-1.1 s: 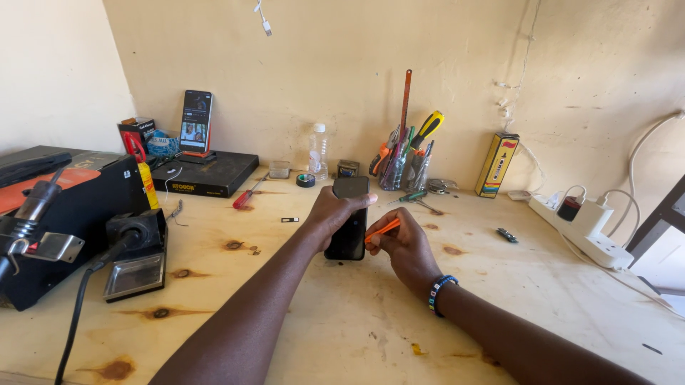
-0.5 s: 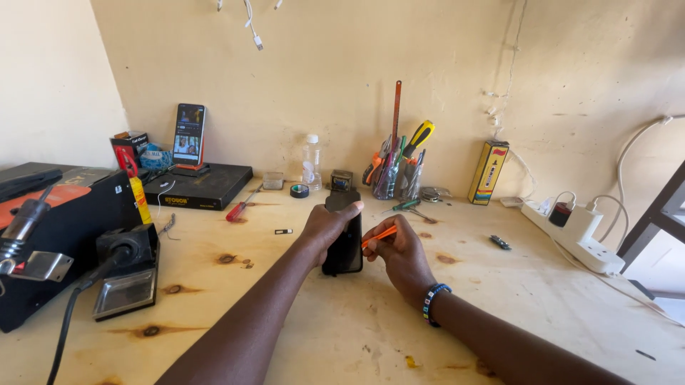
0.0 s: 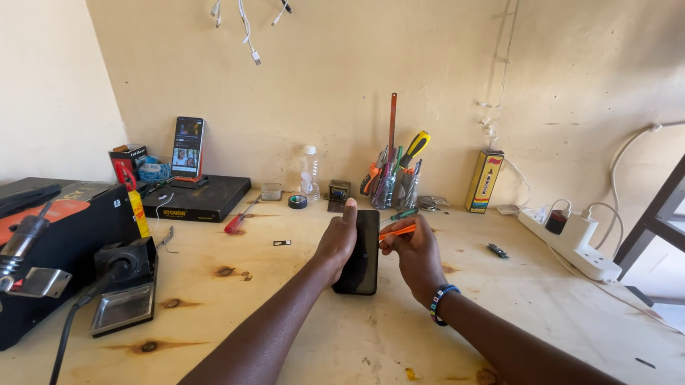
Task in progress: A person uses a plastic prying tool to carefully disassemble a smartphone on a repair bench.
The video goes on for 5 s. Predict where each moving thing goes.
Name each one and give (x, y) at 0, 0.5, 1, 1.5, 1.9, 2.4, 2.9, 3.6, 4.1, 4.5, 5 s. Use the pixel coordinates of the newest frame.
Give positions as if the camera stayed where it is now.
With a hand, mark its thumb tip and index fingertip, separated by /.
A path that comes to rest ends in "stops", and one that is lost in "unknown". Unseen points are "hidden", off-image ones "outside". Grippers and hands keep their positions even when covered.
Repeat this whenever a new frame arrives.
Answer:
black smartphone: (359, 252) (359, 253) (359, 260) (362, 265) (359, 267) (358, 272) (360, 271) (334, 233) (335, 228) (341, 224) (348, 221)
orange plastic prying tool: (397, 232) (398, 229) (399, 231) (405, 228) (405, 227) (406, 228) (412, 224) hidden hidden hidden hidden
left hand: (350, 195)/(348, 224) (363, 201)/(352, 226) (381, 241)/(349, 234) (390, 259)/(352, 232) (390, 264)/(352, 234) (390, 271)/(355, 236) (394, 269)/(371, 238) (351, 208)/(333, 210) (351, 200)/(321, 201) (361, 209)/(319, 197) (371, 226)/(330, 201)
right hand: (389, 236)/(392, 229) (390, 234)/(394, 226) (389, 234)/(394, 227) (396, 232)/(400, 223) (396, 233)/(400, 224) (398, 230)/(403, 222) (399, 226)/(404, 220) (398, 253)/(385, 226) (366, 258)/(353, 236) (372, 256)/(360, 231) (377, 259)/(365, 236)

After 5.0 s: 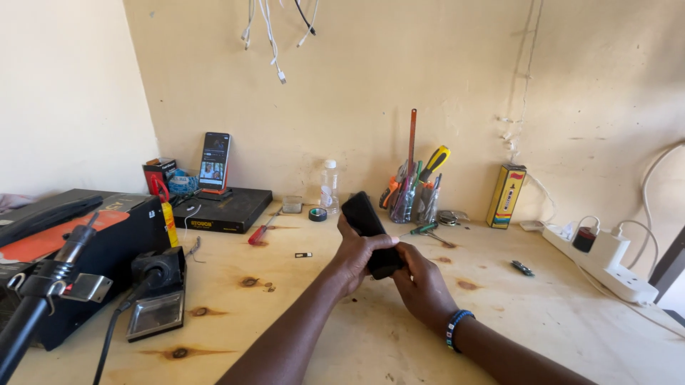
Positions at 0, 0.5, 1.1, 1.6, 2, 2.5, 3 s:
left hand: (395, 239)/(353, 213) (391, 238)/(361, 221) (380, 230)/(365, 223) (381, 236)/(372, 231) (384, 235)/(374, 232) (383, 236)/(373, 230) (383, 245)/(365, 221)

